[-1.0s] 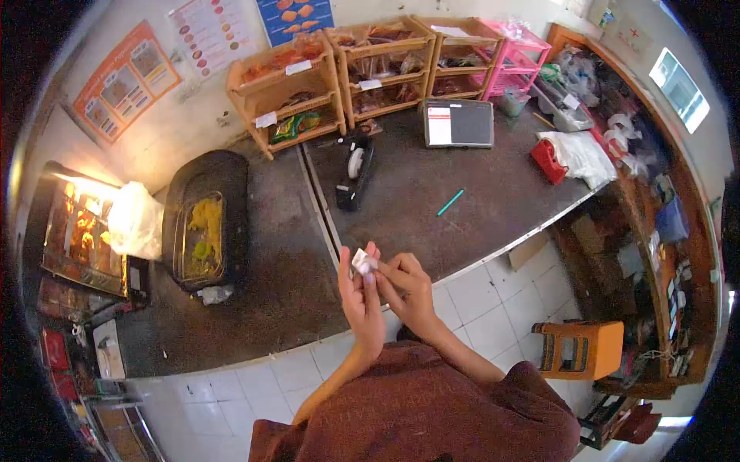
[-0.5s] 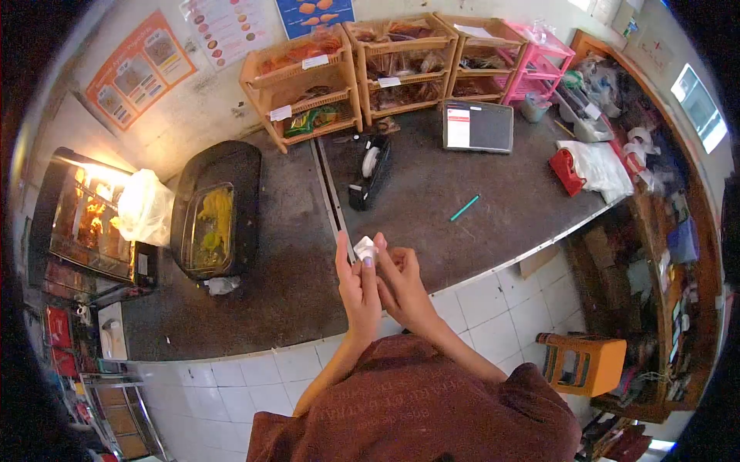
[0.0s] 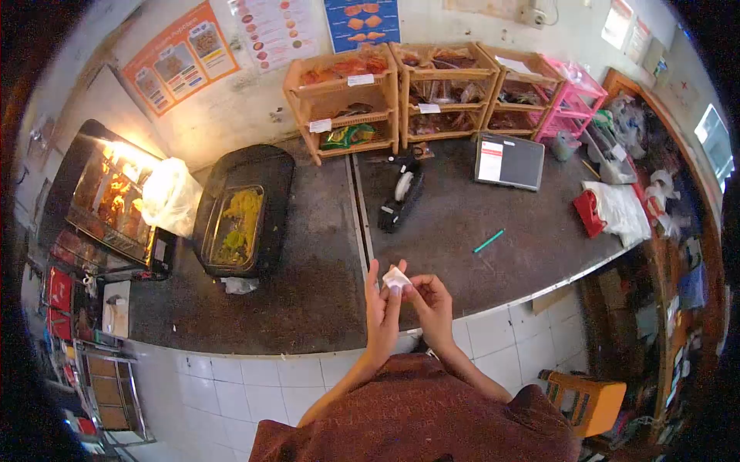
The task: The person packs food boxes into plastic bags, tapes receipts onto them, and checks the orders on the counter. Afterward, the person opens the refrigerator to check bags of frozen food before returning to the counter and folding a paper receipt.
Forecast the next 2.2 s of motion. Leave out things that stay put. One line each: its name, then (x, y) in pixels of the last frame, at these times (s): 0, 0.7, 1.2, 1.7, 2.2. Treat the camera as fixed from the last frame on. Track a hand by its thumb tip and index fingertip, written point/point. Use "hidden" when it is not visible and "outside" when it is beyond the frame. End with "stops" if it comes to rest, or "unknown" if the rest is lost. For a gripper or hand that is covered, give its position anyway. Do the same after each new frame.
small folded white paper receipt: (395, 278) (358, 295) (334, 327) (334, 345) (363, 389)
left hand: (396, 289)/(379, 264) (361, 303)/(369, 299) (331, 331)/(337, 329) (328, 347)/(337, 347) (355, 393)/(367, 391)
right hand: (410, 288)/(410, 282) (376, 298)/(374, 298) (345, 331)/(343, 328) (346, 345)/(346, 342) (370, 386)/(370, 382)

